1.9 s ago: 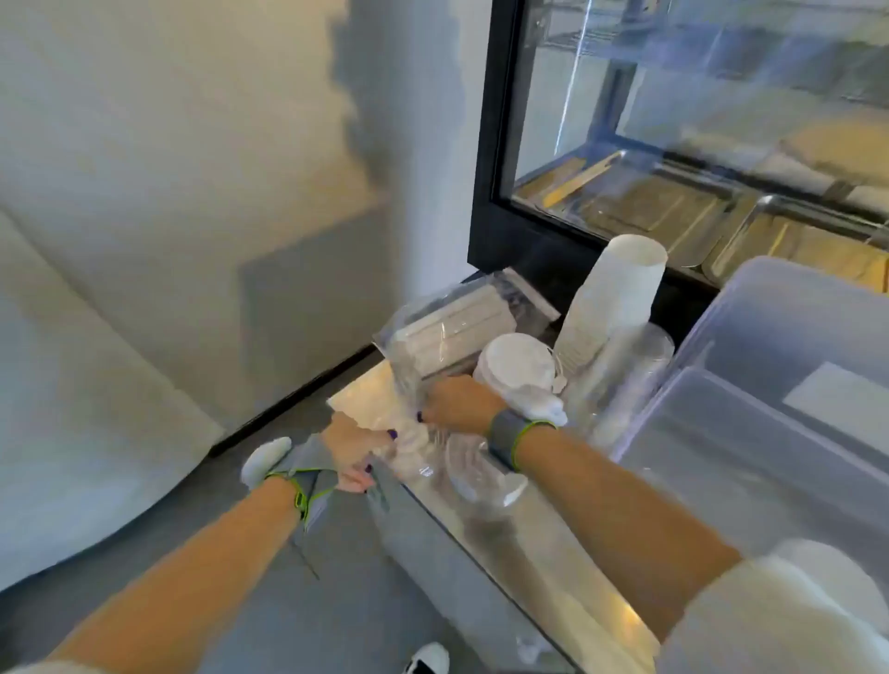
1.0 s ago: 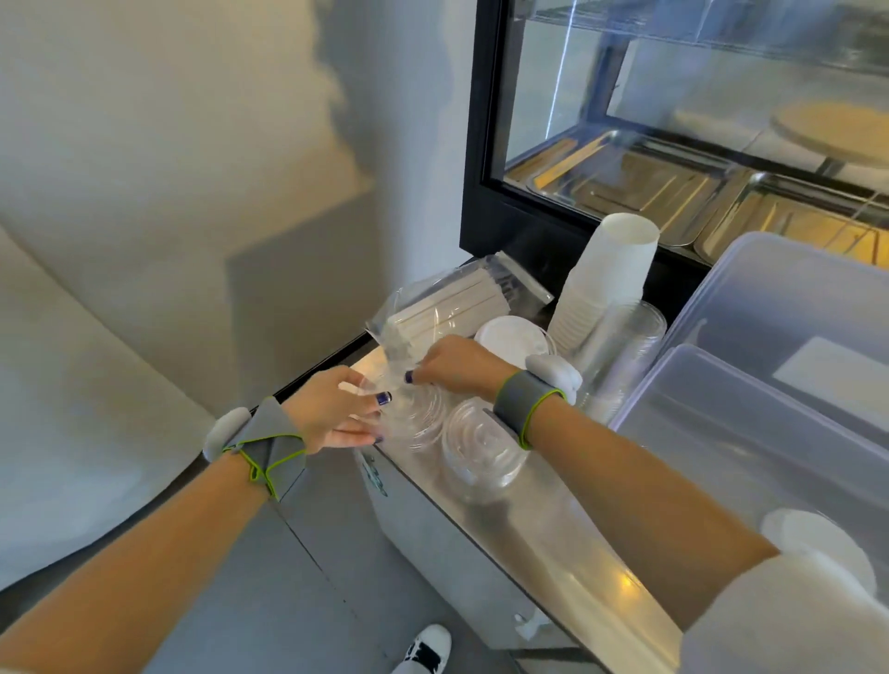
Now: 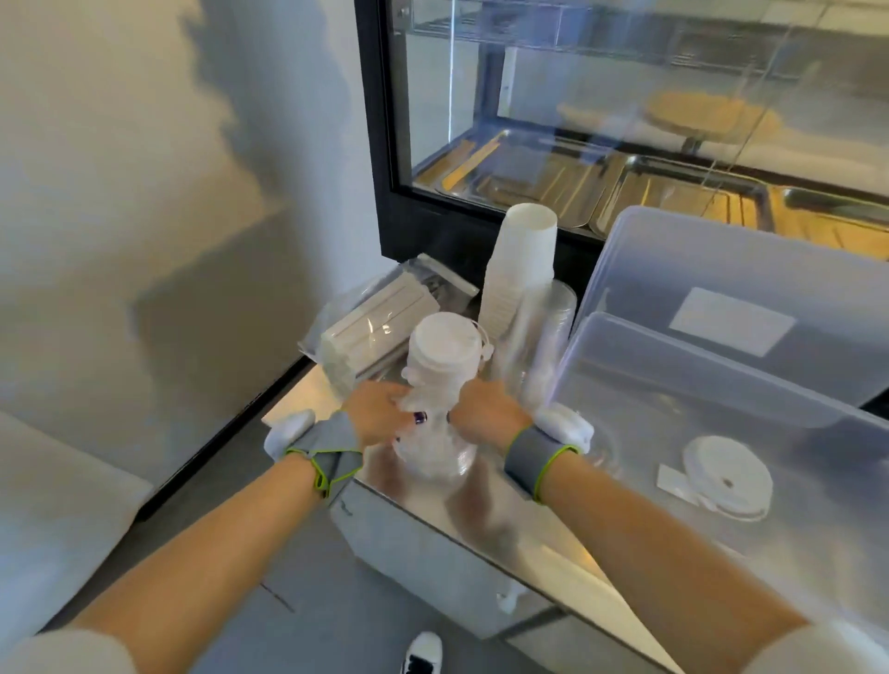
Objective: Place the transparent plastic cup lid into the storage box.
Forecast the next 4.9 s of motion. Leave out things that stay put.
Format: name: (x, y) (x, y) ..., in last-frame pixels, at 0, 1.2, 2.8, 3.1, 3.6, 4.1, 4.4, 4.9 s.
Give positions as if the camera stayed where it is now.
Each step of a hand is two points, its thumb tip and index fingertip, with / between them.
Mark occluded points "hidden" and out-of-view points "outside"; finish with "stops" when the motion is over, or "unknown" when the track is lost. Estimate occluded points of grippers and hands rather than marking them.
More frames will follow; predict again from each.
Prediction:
stack of clear plastic cup lids: (436, 446) (432, 436) (623, 434) (623, 452) (610, 446) (610, 444) (628, 444) (604, 422)
left hand: (422, 414)/(416, 389) (422, 419)/(418, 410) (620, 424)/(637, 399) (636, 486)/(623, 448) (628, 431)/(606, 402) (619, 423)/(622, 405) (617, 430)/(616, 428) (537, 393)/(551, 397)
right hand: (466, 402)/(466, 408) (433, 409)/(466, 413) (623, 399)/(619, 397) (614, 419)/(635, 426) (613, 415)/(599, 411) (622, 419)/(604, 419) (625, 399)/(620, 412) (581, 325)/(576, 308)

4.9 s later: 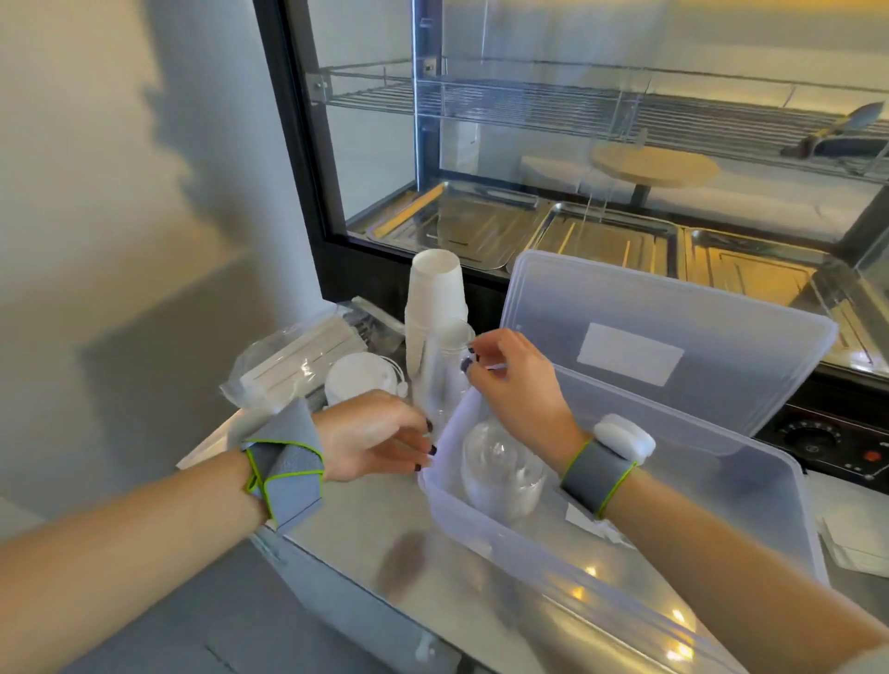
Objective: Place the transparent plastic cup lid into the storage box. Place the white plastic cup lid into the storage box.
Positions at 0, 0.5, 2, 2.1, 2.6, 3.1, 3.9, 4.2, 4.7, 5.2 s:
stack of white plastic cup lids: (364, 381) (362, 396) (360, 402) (355, 392) (417, 295) (662, 417) (656, 486) (656, 486) (649, 482) (635, 474)
left hand: (424, 428)/(435, 432) (339, 366)/(347, 388) (351, 371)/(345, 381) (345, 360)/(340, 366) (400, 269)/(413, 272) (646, 401)/(654, 410) (663, 462)/(641, 468) (664, 460)/(635, 466) (595, 447)/(582, 454) (506, 431)/(476, 459)
right hand: (464, 362)/(465, 345) (368, 374)/(379, 389) (357, 378)/(363, 396) (353, 370)/(355, 381) (430, 280)/(428, 289) (683, 405)/(683, 417) (676, 465)/(666, 475) (674, 465)/(667, 476) (673, 467)/(669, 476) (654, 459)/(657, 468)

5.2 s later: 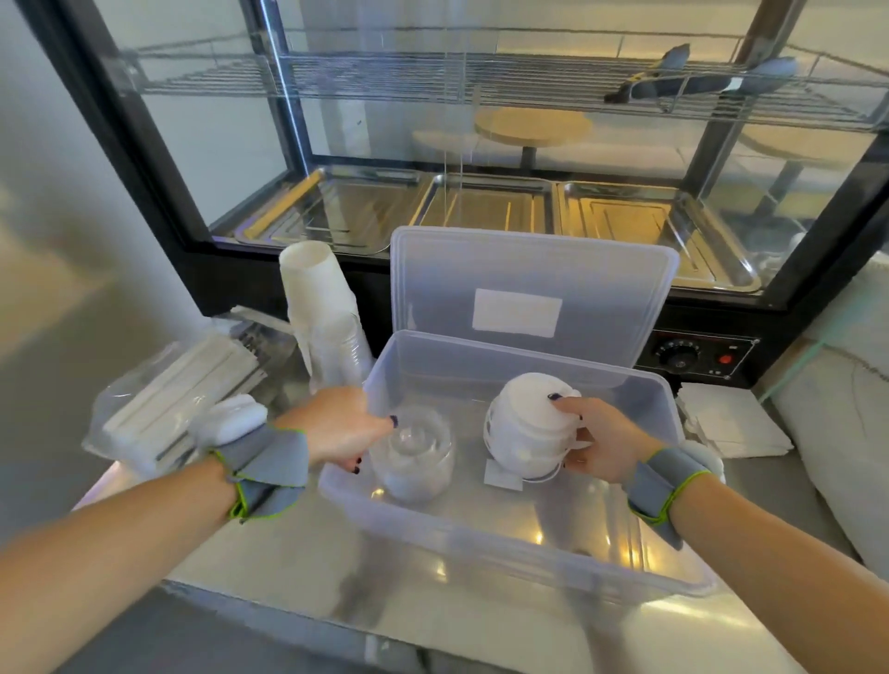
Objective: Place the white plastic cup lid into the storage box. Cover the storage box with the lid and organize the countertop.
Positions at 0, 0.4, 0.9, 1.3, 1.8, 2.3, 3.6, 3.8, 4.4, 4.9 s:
stack of clear plastic cup lids: (414, 453) (422, 451) (429, 423) (428, 401) (424, 401) (422, 406) (422, 406) (422, 406) (422, 406) hidden
stack of white plastic cup lids: (532, 424) (532, 424) (533, 422) (510, 415) (506, 415) (507, 418) (507, 418) (507, 418) (507, 418) hidden
translucent storage box lid: (525, 299) (525, 299) (525, 299) (525, 299) (525, 299) (525, 299) (524, 299) (535, 296) (537, 339) (518, 426)
left hand: (398, 415)/(369, 451) (427, 433)/(383, 447) (431, 407)/(396, 392) (416, 399)/(402, 404) (424, 401)/(414, 405) (413, 404)/(402, 396) (389, 269)/(403, 274) (378, 265)/(396, 261) (349, 266)/(360, 287) (340, 436)/(358, 387)
right hand: (546, 405)/(549, 414) (545, 403)/(543, 409) (544, 401)/(543, 410) (523, 396)/(520, 401) (517, 390)/(519, 400) (552, 353)/(560, 379) (669, 321)/(667, 326) (700, 312)/(690, 317) (733, 392)/(722, 392) (703, 523)/(693, 456)

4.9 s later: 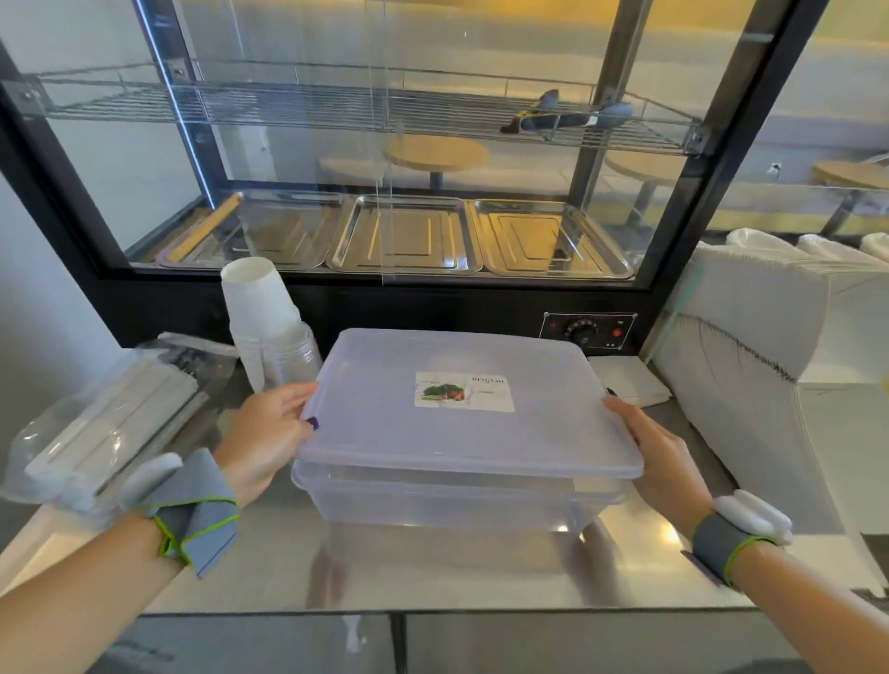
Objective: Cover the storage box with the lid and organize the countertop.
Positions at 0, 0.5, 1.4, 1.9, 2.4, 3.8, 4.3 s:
translucent storage box lid: (467, 399) (463, 411) (486, 419) (487, 420) (491, 416) (499, 402) (498, 398)
translucent storage box: (463, 497) (463, 497) (463, 497) (463, 497) (499, 509) (506, 499) (509, 495)
left hand: (309, 430)/(319, 386) (313, 409)/(310, 423) (375, 331)/(347, 346) (374, 319)/(353, 345) (380, 334)/(349, 346) (364, 398)/(355, 444) (367, 398)/(356, 438)
right hand: (616, 451)/(603, 403) (631, 416)/(610, 393) (587, 338)/(591, 362) (583, 335)/(579, 355) (588, 329)/(587, 356) (622, 392)/(629, 425) (621, 388)/(628, 406)

